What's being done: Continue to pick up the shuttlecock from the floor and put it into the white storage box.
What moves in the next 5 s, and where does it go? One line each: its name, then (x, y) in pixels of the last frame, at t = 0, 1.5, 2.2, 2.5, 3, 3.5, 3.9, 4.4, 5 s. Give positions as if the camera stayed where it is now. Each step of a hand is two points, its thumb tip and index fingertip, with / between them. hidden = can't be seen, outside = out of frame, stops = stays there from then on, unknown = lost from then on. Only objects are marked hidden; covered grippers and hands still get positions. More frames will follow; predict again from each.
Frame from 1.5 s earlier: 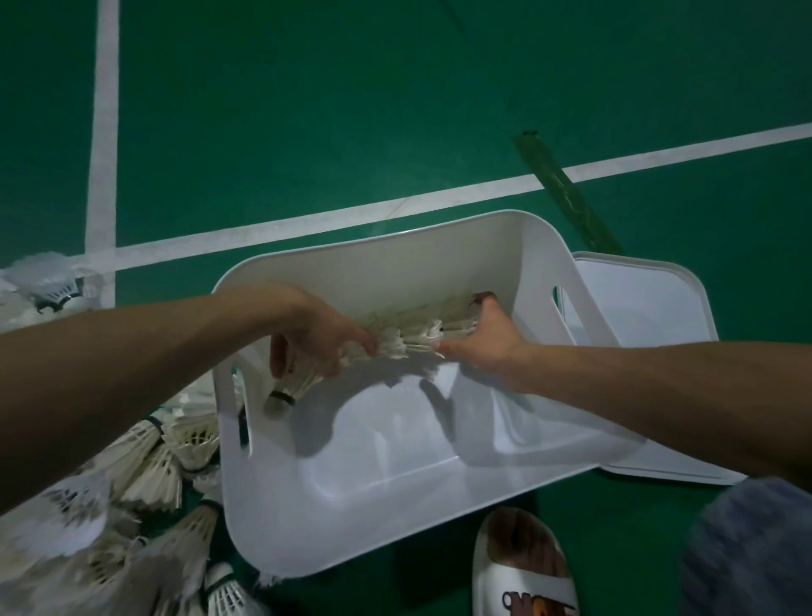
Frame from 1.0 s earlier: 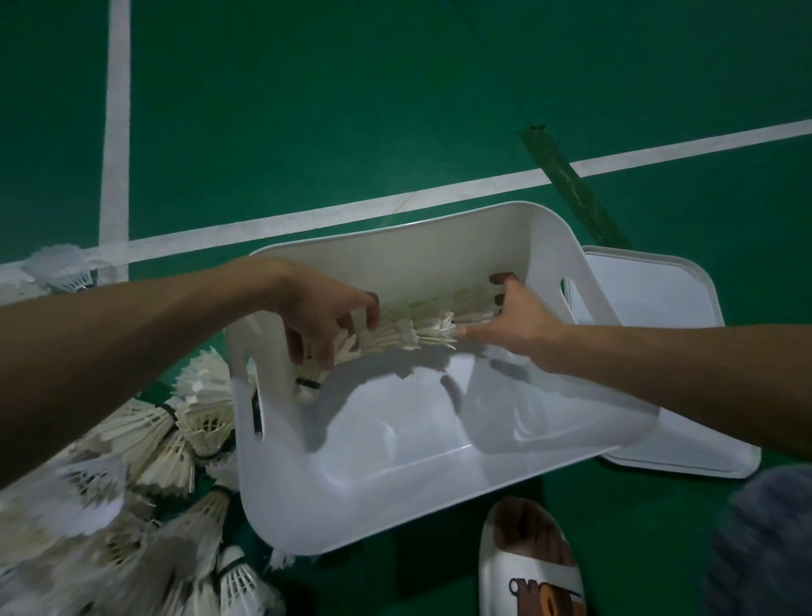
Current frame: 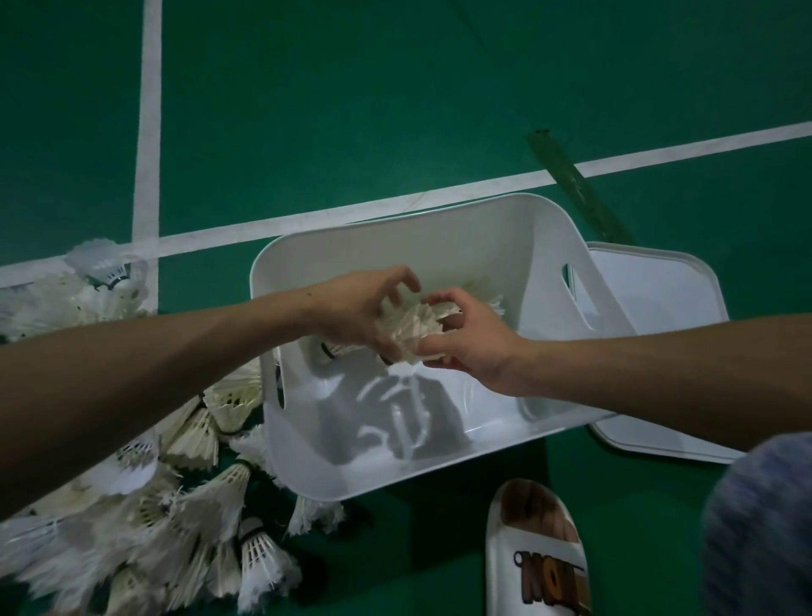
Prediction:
cream feather shuttlecock: (412, 328) (349, 394) stops
white feather shuttlecock: hidden (253, 381) (176, 284) (101, 286) (63, 305) (66, 284) (106, 175) (358, 282) (353, 280)
ivory feather shuttlecock: hidden hidden (184, 332) (126, 338) (93, 353) (101, 336) (162, 265) (327, 364) (343, 351)
white feather shuttlecock: hidden hidden (220, 367) (220, 367) (223, 371) (124, 312) (297, 235) (438, 347) (387, 381)
left hand: (403, 355)/(423, 291) (245, 414)/(278, 349) (179, 324)/(182, 269) (109, 330)/(104, 272) (76, 344)/(61, 289) (84, 324)/(61, 268) (144, 260)/(123, 148) (338, 364)/(361, 253) (346, 340)/(360, 252)
right hand: (411, 353)/(418, 308) (299, 343)/(310, 313) (168, 310)/(175, 282) (151, 360)/(160, 327) (215, 383)/(181, 348) (118, 293)/(79, 289) (339, 261)/(273, 191) (448, 369)/(434, 321) (398, 396)/(391, 361)

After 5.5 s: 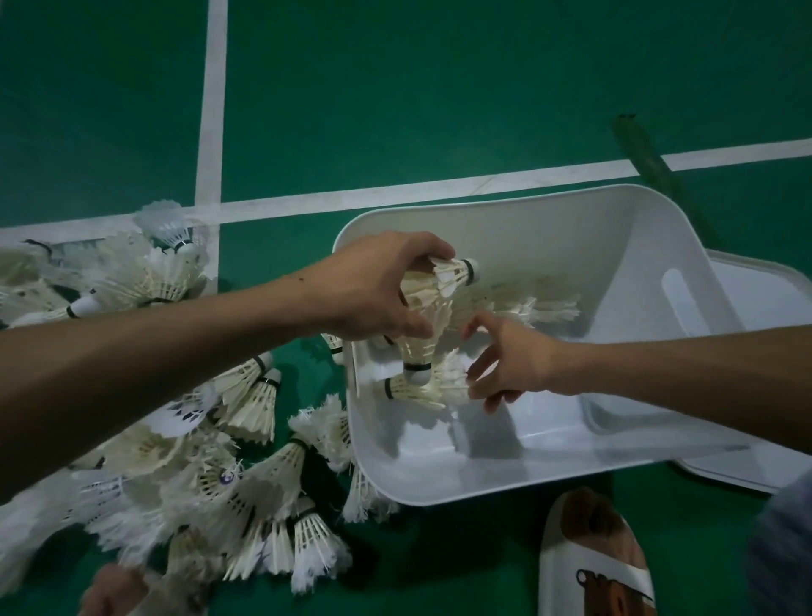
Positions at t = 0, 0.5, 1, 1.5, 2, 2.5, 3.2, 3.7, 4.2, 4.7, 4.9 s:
cream feather shuttlecock: (409, 390) (409, 390) (409, 390) (409, 390) (409, 390) (409, 390) (413, 385) (409, 407) (410, 388) (409, 381) (426, 374)
white feather shuttlecock: (449, 276) (491, 292) (530, 360) (463, 376) (459, 373) (459, 371) (468, 371) hidden hidden hidden hidden
ivory feather shuttlecock: (420, 343) (465, 359) (442, 347) (442, 324) (442, 324) (489, 350) (508, 362) (496, 409) (487, 377) (480, 374) (480, 359)
left hand: (436, 328)/(455, 244) (472, 345)/(499, 270) (459, 335)/(469, 299) (457, 313)/(464, 284) (454, 308)/(465, 276) (485, 343)/(508, 296) (430, 381)/(450, 341) (423, 399)/(440, 363) (426, 391)/(430, 363) (425, 375)/(436, 350) (426, 359)/(436, 350)
right hand: (467, 393)/(464, 345) (500, 293)/(505, 292) (516, 373)/(508, 337) (459, 399)/(460, 353) (475, 401)/(471, 355) (511, 376)/(499, 293) (506, 384)/(510, 332) (493, 410)/(488, 380) (489, 388)/(486, 343) (484, 393)/(481, 359) (489, 383)/(481, 343)

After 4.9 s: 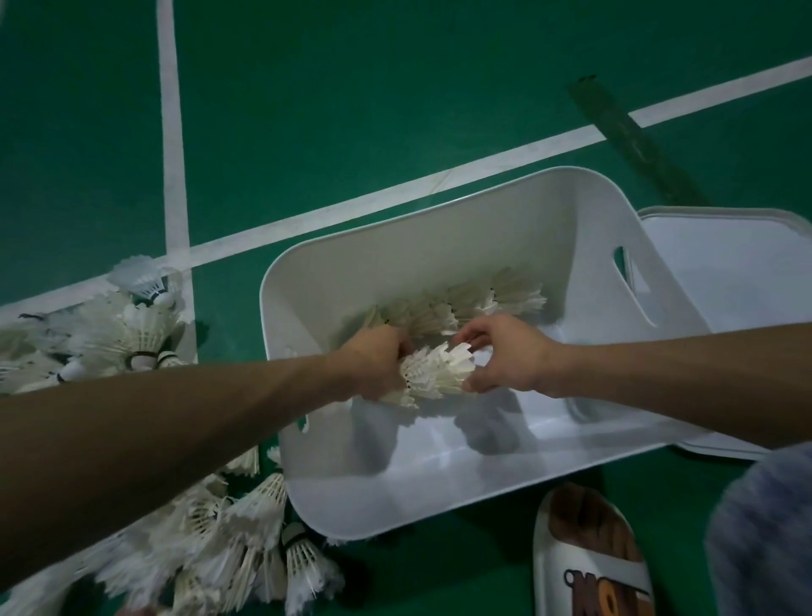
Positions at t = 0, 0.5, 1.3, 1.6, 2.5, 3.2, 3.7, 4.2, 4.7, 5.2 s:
white feather shuttlecock: hidden hidden (298, 360) (298, 360) (290, 368) (195, 316) (200, 217) (476, 264) (532, 334) (490, 353)
white feather shuttlecock: hidden hidden hidden hidden (180, 382) (165, 364) (137, 308) (391, 358) (406, 436) (393, 432)
white feather shuttlecock: hidden hidden hidden hidden hidden hidden (68, 340) (342, 357) (374, 392) (362, 396)
left hand: (397, 374)/(410, 362) (409, 388)/(410, 356) (223, 314)/(216, 275) (161, 379)/(151, 349) (197, 394)/(199, 346) (147, 363)/(146, 319) (113, 313)/(103, 250) (381, 343)/(418, 273) (412, 410)/(478, 347) (397, 407)/(463, 345)
right hand: (463, 390)/(452, 349) (460, 384)/(445, 337) (260, 297)/(268, 252) (159, 373)/(170, 333) (284, 364)/(250, 341) (202, 291)/(184, 291) (231, 231)/(190, 155) (493, 276)/(488, 234) (538, 343)/(531, 300) (490, 372)/(493, 335)

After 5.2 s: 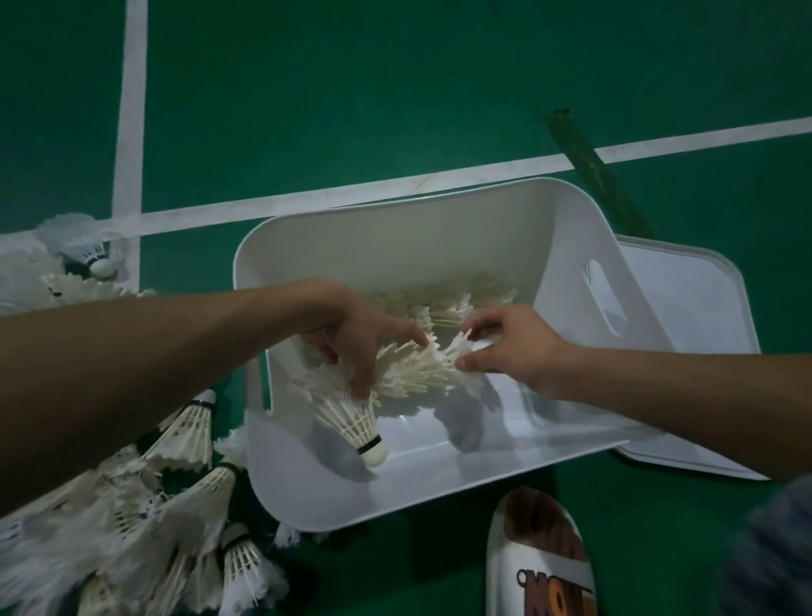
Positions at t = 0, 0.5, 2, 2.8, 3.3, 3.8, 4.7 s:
white feather shuttlecock: (457, 349) (443, 356) (441, 365) hidden hidden hidden hidden
white feather shuttlecock: (353, 423) (358, 420) (493, 341) (465, 356) (474, 372) stops
white feather shuttlecock: (324, 384) (327, 383) (385, 401) (388, 389) (437, 362) (500, 331) (513, 326)
left hand: (360, 397)/(430, 340) (365, 392)/(428, 337) (407, 402)/(459, 343) (400, 384)/(450, 334) (428, 368)/(452, 319) (474, 342)/(476, 286) (425, 370)/(487, 339)
right hand: (455, 368)/(460, 333) (449, 366)/(450, 327) (477, 356)/(497, 320) (470, 370)/(471, 354) (484, 355)/(481, 327) (503, 366)/(482, 304) (506, 346)/(499, 293)

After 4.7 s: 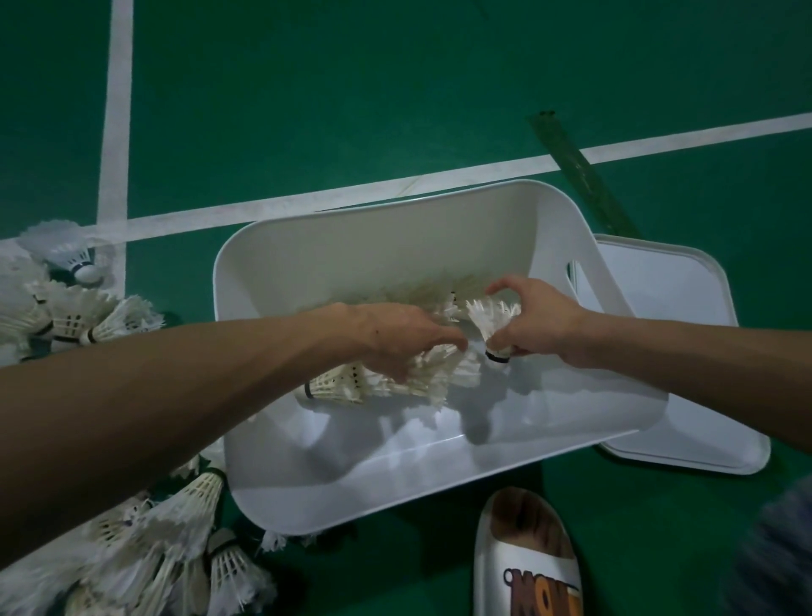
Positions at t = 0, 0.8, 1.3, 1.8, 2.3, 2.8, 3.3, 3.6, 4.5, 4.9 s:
white feather shuttlecock: (495, 326) (484, 337) (472, 353) (466, 358) stops
white feather shuttlecock: hidden hidden hidden hidden hidden hidden (82, 334) (82, 334) (95, 327) (115, 319)
bright white shuttlecock: hidden hidden hidden hidden hidden hidden (68, 424) (68, 424) (74, 409) (63, 378)
cream feather shuttlecock: hidden hidden hidden hidden hidden hidden (156, 394) (156, 394) (156, 394) (139, 379)
left hand: (408, 371)/(470, 339) (409, 365)/(453, 341) (410, 361)/(463, 332) (362, 392)/(448, 344) (362, 387)/(445, 340) (392, 344)/(424, 313) (180, 237)/(183, 202) (76, 356)/(81, 318) (68, 385)/(94, 356) (65, 373)/(84, 331)
right hand: (489, 346)/(482, 294) (470, 348)/(498, 315) (470, 364)/(477, 359) (476, 365)/(468, 338) (480, 372)/(468, 356) (476, 328)/(476, 311) (239, 238)/(243, 193) (105, 295)/(99, 248) (102, 345)/(76, 308) (123, 310)/(91, 302)

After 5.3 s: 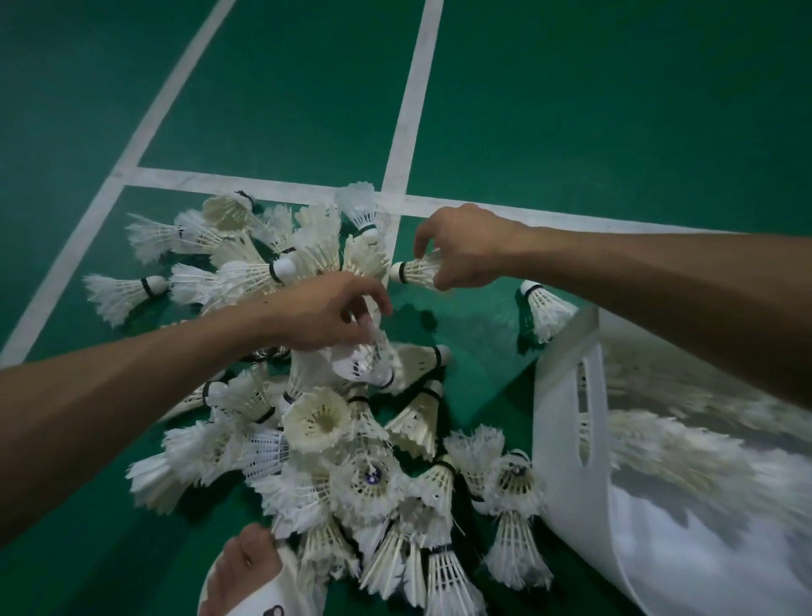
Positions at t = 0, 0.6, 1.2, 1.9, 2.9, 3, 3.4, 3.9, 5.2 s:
white feather shuttlecock: (420, 272) (439, 263) (447, 254) (582, 211) outside outside outside outside outside
bright white shuttlecock: (368, 359) (376, 391) (404, 388) (507, 360) (746, 488) (738, 487) (729, 509) (709, 498) (685, 471)
cream feather shuttlecock: (412, 365) (421, 366) (422, 355) (497, 285) (741, 409) (736, 412) (737, 449) (721, 459) (704, 449)
left hand: (379, 332)/(394, 312) (403, 377)/(447, 339) (422, 367)/(455, 348) (480, 319)/(578, 271) (760, 447)/outside (756, 449)/outside (735, 488)/outside (713, 475)/outside (696, 431)/(769, 451)
right hand: (437, 273)/(413, 250) (457, 262)/(435, 239) (464, 255)/(446, 233) (595, 230)/(565, 179) outside outside outside outside outside/(808, 457)

